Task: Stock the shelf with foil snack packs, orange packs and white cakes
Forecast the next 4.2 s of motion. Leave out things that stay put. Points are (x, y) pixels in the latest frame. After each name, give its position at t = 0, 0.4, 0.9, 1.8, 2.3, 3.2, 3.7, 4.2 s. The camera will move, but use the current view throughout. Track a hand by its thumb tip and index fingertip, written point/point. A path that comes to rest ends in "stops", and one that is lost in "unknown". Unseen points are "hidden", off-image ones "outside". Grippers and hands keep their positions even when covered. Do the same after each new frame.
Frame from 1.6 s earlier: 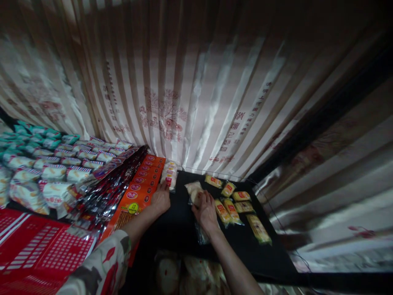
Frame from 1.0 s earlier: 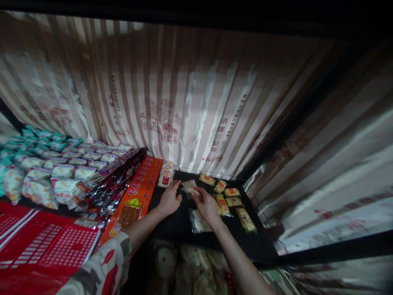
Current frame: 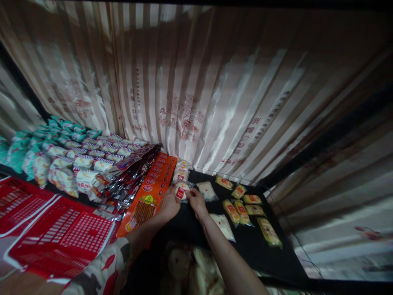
white wrapped cake: (181, 192) (179, 189) (179, 187) (179, 184) stops
white wrapped cake: (206, 191) (206, 191) (206, 191) (206, 191) (206, 191) (202, 187) (191, 203) (183, 200)
left hand: (176, 199)/(176, 186) (177, 201)/(180, 189) (178, 200)/(180, 188) (178, 197)/(180, 185) (178, 197)/(180, 185) (191, 205)/(191, 187) (179, 198)/(180, 198) (176, 206)/(179, 194)
right hand: (186, 189)/(185, 191) (185, 186)/(185, 186) (186, 185)/(186, 183) (189, 170)/(189, 168) (189, 171)/(188, 168) (206, 195)/(204, 192) (202, 198)/(198, 203) (188, 196)/(188, 196)

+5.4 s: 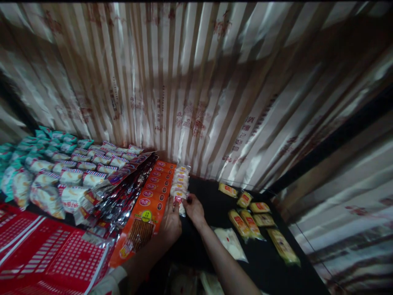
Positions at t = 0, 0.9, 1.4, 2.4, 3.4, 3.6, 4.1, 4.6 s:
white wrapped cake: (230, 243) (220, 250) (203, 263) (178, 211) (175, 212) (176, 209) stops
left hand: (176, 220)/(177, 201) (213, 271)/(217, 244) (199, 269)/(203, 258) (174, 230)/(179, 211) (176, 234)/(180, 213) (184, 255)/(189, 242) outside unknown
right hand: (185, 199)/(185, 197) (226, 270)/(224, 249) (205, 272)/(203, 259) (184, 214)/(181, 212) (185, 209)/(188, 205) (197, 244)/(194, 236) outside/(195, 275) outside

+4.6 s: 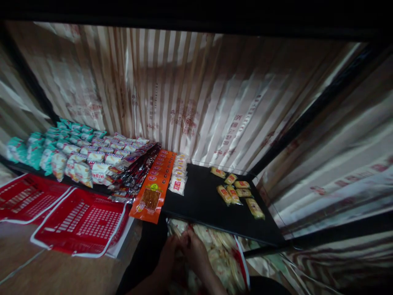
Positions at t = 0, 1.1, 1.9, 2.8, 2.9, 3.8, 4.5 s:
white wrapped cake: hidden (180, 197) (177, 193) (176, 192) (177, 191) stops
right hand: (184, 239)/(183, 243) (183, 194)/(186, 193) (181, 191)/(184, 188) (180, 188)/(184, 184) (180, 188)/(184, 184) (196, 208)/(196, 203) (209, 255)/(206, 250)

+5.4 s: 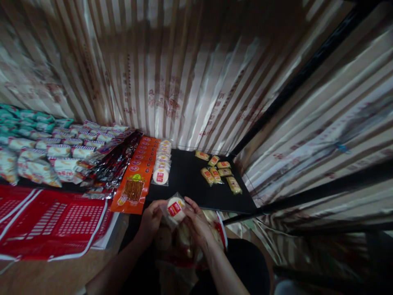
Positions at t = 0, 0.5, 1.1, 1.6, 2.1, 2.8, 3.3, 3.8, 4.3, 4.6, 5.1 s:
white wrapped cake: (175, 209) (166, 195) (161, 184) (162, 184) (162, 180) stops
white wrapped cake: hidden hidden hidden hidden hidden hidden hidden (175, 219) (175, 205) (170, 208) (164, 203)
left hand: (164, 208)/(168, 204) (156, 203)/(157, 197) (156, 199)/(160, 186) (158, 197)/(160, 185) (160, 197)/(162, 184) (166, 238)/(174, 229) (170, 243)/(175, 229) (168, 217)/(171, 207) (169, 208)/(166, 204) (165, 206)/(165, 208) (159, 192)/(159, 200)
right hand: (183, 207)/(186, 199) (167, 191)/(169, 186) (164, 181)/(167, 174) stops

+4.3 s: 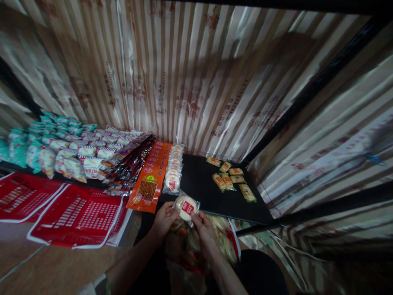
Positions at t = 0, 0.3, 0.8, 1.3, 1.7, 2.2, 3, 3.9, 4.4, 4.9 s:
white wrapped cake: (187, 207) (181, 210) (175, 203) (173, 189) (173, 188) (174, 186) stops
left hand: (182, 209)/(179, 205) (178, 207)/(178, 209) (172, 193)/(172, 201) (170, 201)/(173, 188) (171, 196)/(173, 189) (172, 197)/(175, 189) (172, 190)/(174, 185) unknown
right hand: (191, 213)/(189, 212) (189, 213)/(191, 207) (180, 195)/(178, 198) (178, 183)/(177, 185) (177, 186)/(182, 180) (177, 165)/(179, 160) (172, 155)/(173, 152) (217, 228)/(219, 222) unknown

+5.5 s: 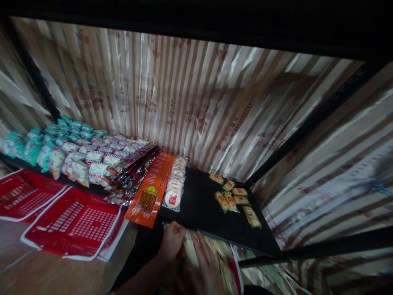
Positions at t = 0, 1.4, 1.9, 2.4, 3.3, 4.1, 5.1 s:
white wrapped cake: (190, 248) (183, 214) (183, 209) (176, 218) (174, 209) (172, 203) (173, 199)
left hand: (186, 228)/(182, 233) (174, 210)/(177, 212) (172, 218)/(170, 215) (166, 217)/(171, 216) (164, 206)/(168, 198) (165, 216)/(169, 206) (169, 214)/(172, 203)
right hand: (191, 267)/(192, 239) (182, 217)/(179, 212) (182, 214)/(182, 209) (181, 222)/(187, 207) (180, 209)/(180, 206) (177, 204)/(181, 199) (181, 196)/(185, 190)

